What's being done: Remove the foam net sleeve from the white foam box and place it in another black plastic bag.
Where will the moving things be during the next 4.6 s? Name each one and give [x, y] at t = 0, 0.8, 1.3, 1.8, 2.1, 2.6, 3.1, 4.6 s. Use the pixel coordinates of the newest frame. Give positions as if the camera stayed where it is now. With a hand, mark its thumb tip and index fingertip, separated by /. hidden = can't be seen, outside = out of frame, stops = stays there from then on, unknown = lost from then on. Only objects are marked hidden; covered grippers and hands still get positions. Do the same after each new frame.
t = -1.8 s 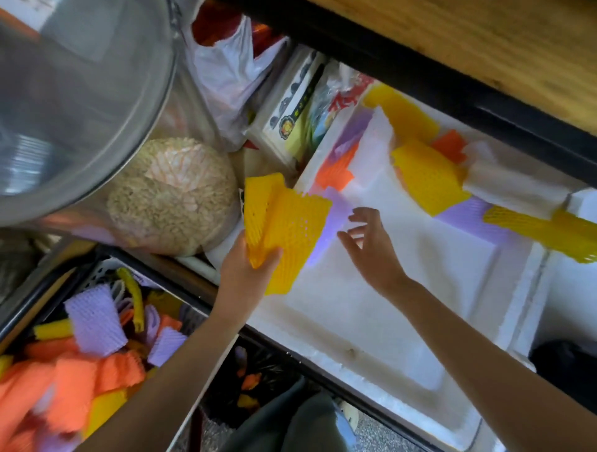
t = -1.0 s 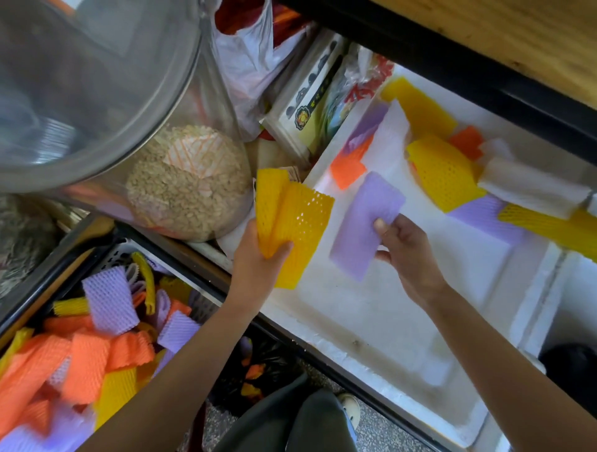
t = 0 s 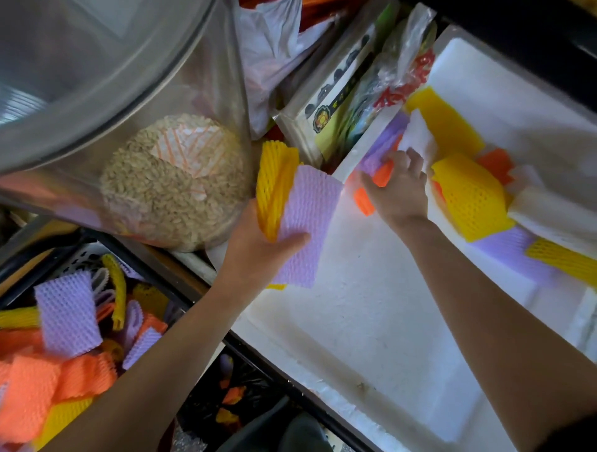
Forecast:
bunch of yellow foam net sleeves: [275, 186] [388, 255] hidden hidden outside outside outside hidden
purple foam net sleeve: [308, 224] [423, 287] hidden hidden outside hidden hidden hidden
orange foam net sleeve: [373, 186] [441, 293] outside outside outside hidden hidden hidden
white foam net sleeve: [416, 140] [489, 258] hidden hidden outside outside outside hidden
black plastic bag: [594, 423] [594, 423] [594, 423] [574, 410] [576, 405] [590, 421] outside outside
purple foam net sleeve: [384, 143] [384, 143] [384, 143] [384, 143] [384, 143] [384, 143] [384, 143] [393, 166]
wide yellow foam net sleeve: [471, 196] [471, 196] [471, 196] [471, 196] [471, 196] [471, 196] [471, 196] [445, 198]
left hand: [304, 232]/[279, 209] [433, 289]/[402, 285] unknown
right hand: [364, 175]/[386, 158] [447, 313]/[470, 282] unknown

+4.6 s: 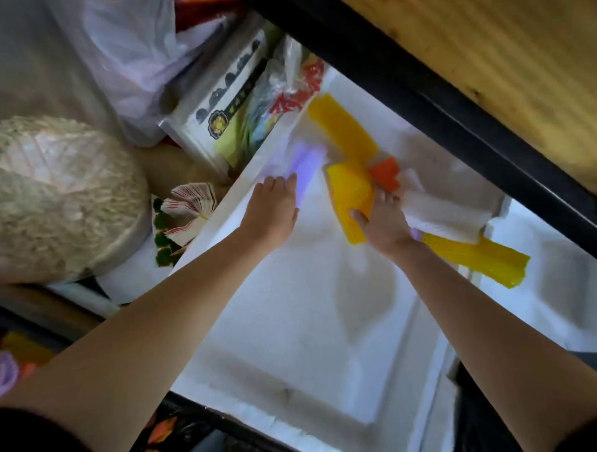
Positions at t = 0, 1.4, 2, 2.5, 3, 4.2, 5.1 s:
black plastic bag: [513, 410] [513, 410] [513, 410] [513, 410] [513, 410] [513, 410] [490, 412]
purple foam net sleeve: [300, 170] [312, 221] [295, 213] [306, 227] [345, 286] hidden outside
wide yellow foam net sleeve: [350, 198] [319, 280] [304, 269] [310, 286] [367, 347] hidden outside
white foam net sleeve: [446, 216] [446, 216] [366, 265] [377, 280] [388, 305] hidden hidden
purple foam net sleeve: [415, 233] [415, 233] [417, 282] [398, 274] [402, 308] outside outside
left hand: [295, 201]/[289, 165] [329, 276]/[303, 251] [307, 259]/[290, 242] [313, 273]/[295, 259] [390, 348]/[351, 319] unknown
right hand: [353, 206]/[380, 183] [355, 292]/[351, 261] [370, 284]/[369, 267] [381, 285]/[399, 261] [397, 346]/[411, 303] outside outside

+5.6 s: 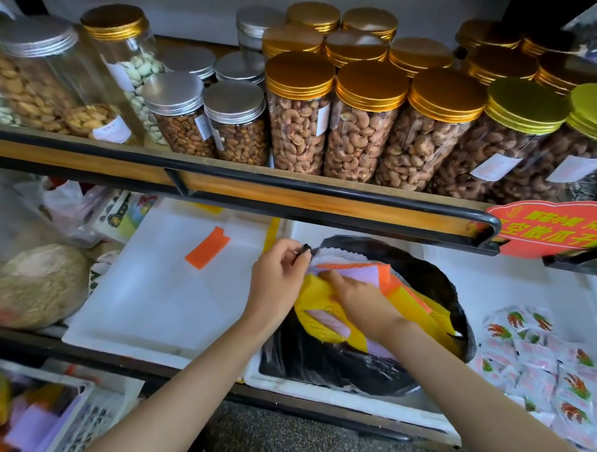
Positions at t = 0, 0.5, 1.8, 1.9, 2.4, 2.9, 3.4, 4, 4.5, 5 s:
black plastic bag: [364, 326] [369, 323] [383, 317] stops
purple foam net sleeve: [328, 322] [308, 312] hidden hidden hidden hidden hidden hidden hidden hidden
wide yellow foam net sleeve: [322, 303] [305, 301] hidden hidden hidden hidden hidden hidden hidden hidden
orange foam net sleeve: [207, 247] [207, 247] [202, 243] [207, 242] [197, 249] [155, 255] [131, 249] [129, 253] [141, 264] [148, 269]
long yellow foam net sleeve: [272, 233] [272, 233] [262, 229] [266, 230] [210, 241] [160, 265] [139, 257] [141, 261] [154, 274] [169, 269]
small white foam net sleeve: [243, 231] [243, 231] [243, 231] [243, 231] [243, 231] [223, 246] [200, 227] [205, 246] [175, 271] [189, 275]
yellow foam net sleeve: [209, 209] [209, 209] [209, 209] [209, 209] [209, 209] [209, 209] [202, 197] [203, 222] [176, 249] [172, 228]
left hand: [306, 250]/[307, 253] [275, 251]/[277, 254] [194, 253]/[190, 241] [201, 255]/[195, 242] [191, 252]/[195, 257] [157, 265]/[152, 271] [140, 258]/[132, 264] [139, 261]/[132, 267] [156, 271]/[157, 274] [153, 279]/[148, 273]
right hand: [335, 297]/[321, 272] [320, 282]/[300, 270] [256, 247]/[272, 230] [261, 245]/[277, 230] [211, 258]/[214, 244] [218, 250]/[227, 235] [199, 220]/[203, 213] [201, 239]/[213, 232] [168, 280]/[180, 263] [162, 299]/[181, 261]

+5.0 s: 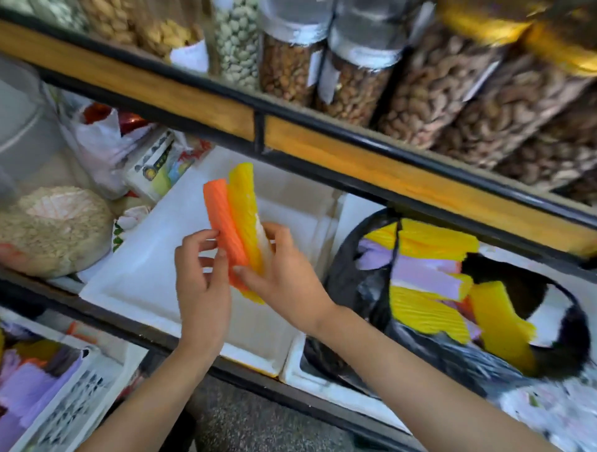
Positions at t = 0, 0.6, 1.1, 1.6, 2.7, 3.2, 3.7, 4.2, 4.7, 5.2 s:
black plastic bag: [448, 312] [391, 321] [400, 321] [393, 321] [339, 364] outside outside outside outside outside
orange foam net sleeve: [225, 228] outside [485, 320] [499, 333] hidden hidden hidden hidden hidden hidden
long yellow foam net sleeve: [244, 233] [588, 233] [479, 300] [501, 340] hidden hidden hidden hidden hidden hidden
small white foam net sleeve: [264, 244] outside [481, 321] [522, 366] hidden hidden hidden hidden hidden hidden
yellow foam net sleeve: [243, 186] outside [497, 313] [541, 346] hidden hidden hidden hidden hidden hidden
left hand: [222, 242]/[224, 232] [428, 259]/[408, 223] [440, 268]/[437, 266] [441, 286]/[435, 295] outside outside outside outside outside outside
right hand: [232, 268]/[255, 227] [562, 270]/outside [499, 341]/[485, 306] [561, 352]/[591, 316] [297, 427]/outside outside outside outside outside outside

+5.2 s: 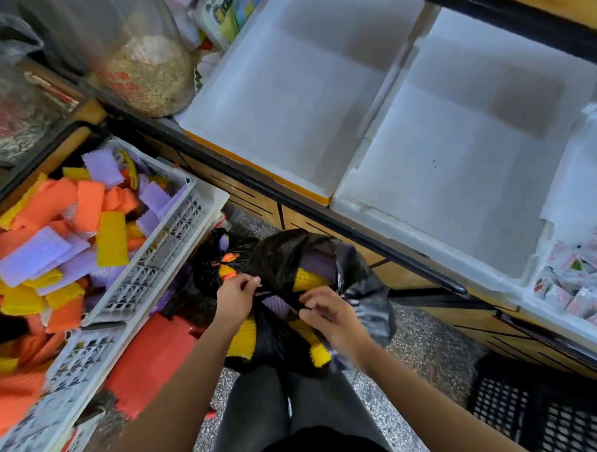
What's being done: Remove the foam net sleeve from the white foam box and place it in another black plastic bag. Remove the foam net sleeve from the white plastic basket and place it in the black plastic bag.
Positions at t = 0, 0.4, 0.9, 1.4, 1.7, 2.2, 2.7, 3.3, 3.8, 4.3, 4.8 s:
black plastic bag: [303, 303] [303, 308] [282, 311] [310, 287] [298, 281] [304, 275] [292, 274] [262, 275] stops
purple foam net sleeve: [34, 255] [34, 255] [34, 255] [34, 255] [34, 255] [34, 255] [34, 255] [34, 255] [46, 252] [42, 253] [5, 261]
yellow foam net sleeve: [112, 239] [112, 239] [112, 239] [112, 239] [112, 239] [112, 239] [112, 239] [112, 239] [112, 239] [107, 234] [26, 257]
left hand: [255, 277]/[256, 287] [270, 273]/[277, 284] [284, 298]/[290, 304] [290, 295]/[290, 297] [293, 282]/[296, 278] [230, 277]/[234, 263] [221, 276]/[227, 259] [163, 263]/[166, 250] [49, 262]/[35, 248] [27, 269]/[18, 254] [23, 253]/[16, 244]
right hand: [300, 313]/[303, 321] [328, 274]/[317, 276] [287, 309]/[291, 307] [293, 306]/[299, 292] [305, 283]/[306, 273] [304, 272]/[300, 264] [294, 278]/[291, 270] [196, 233]/[196, 225] [110, 241]/[136, 223] [102, 232]/[111, 225] [26, 256]/[27, 251]

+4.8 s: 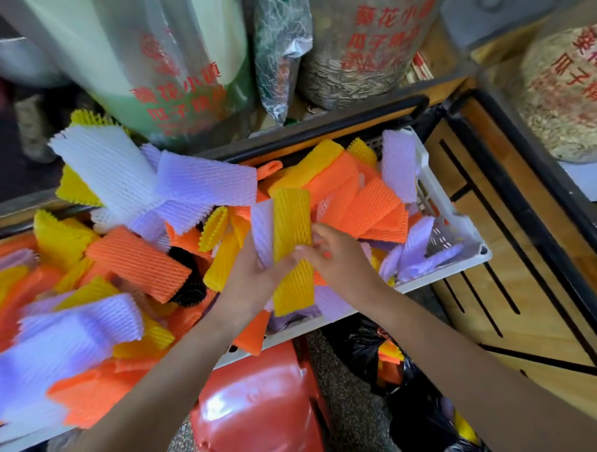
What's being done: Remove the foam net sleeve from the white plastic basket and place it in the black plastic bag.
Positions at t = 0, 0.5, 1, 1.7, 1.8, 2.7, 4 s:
purple foam net sleeve: [262, 231] [220, 242] [224, 231] [222, 224] [219, 227] [202, 244] outside
yellow foam net sleeve: [293, 250] [246, 262] [247, 253] [272, 227] [268, 231] [253, 250] outside
orange foam net sleeve: [328, 182] [328, 182] [315, 179] [237, 223] [233, 226] [217, 247] outside
bunch of orange foam net sleeves: hidden [297, 261] [297, 261] [297, 261] [297, 261] [320, 275] outside
left hand: [302, 249]/[293, 223] [246, 261]/[236, 240] [252, 247]/[241, 233] [266, 236]/[247, 222] [262, 239]/[243, 223] [245, 260]/[227, 240] outside
right hand: [290, 246]/[291, 236] [345, 208]/[316, 165] [328, 178]/[332, 163] [354, 227]/[368, 210] [366, 230]/[383, 229] [324, 283]/[334, 249] outside

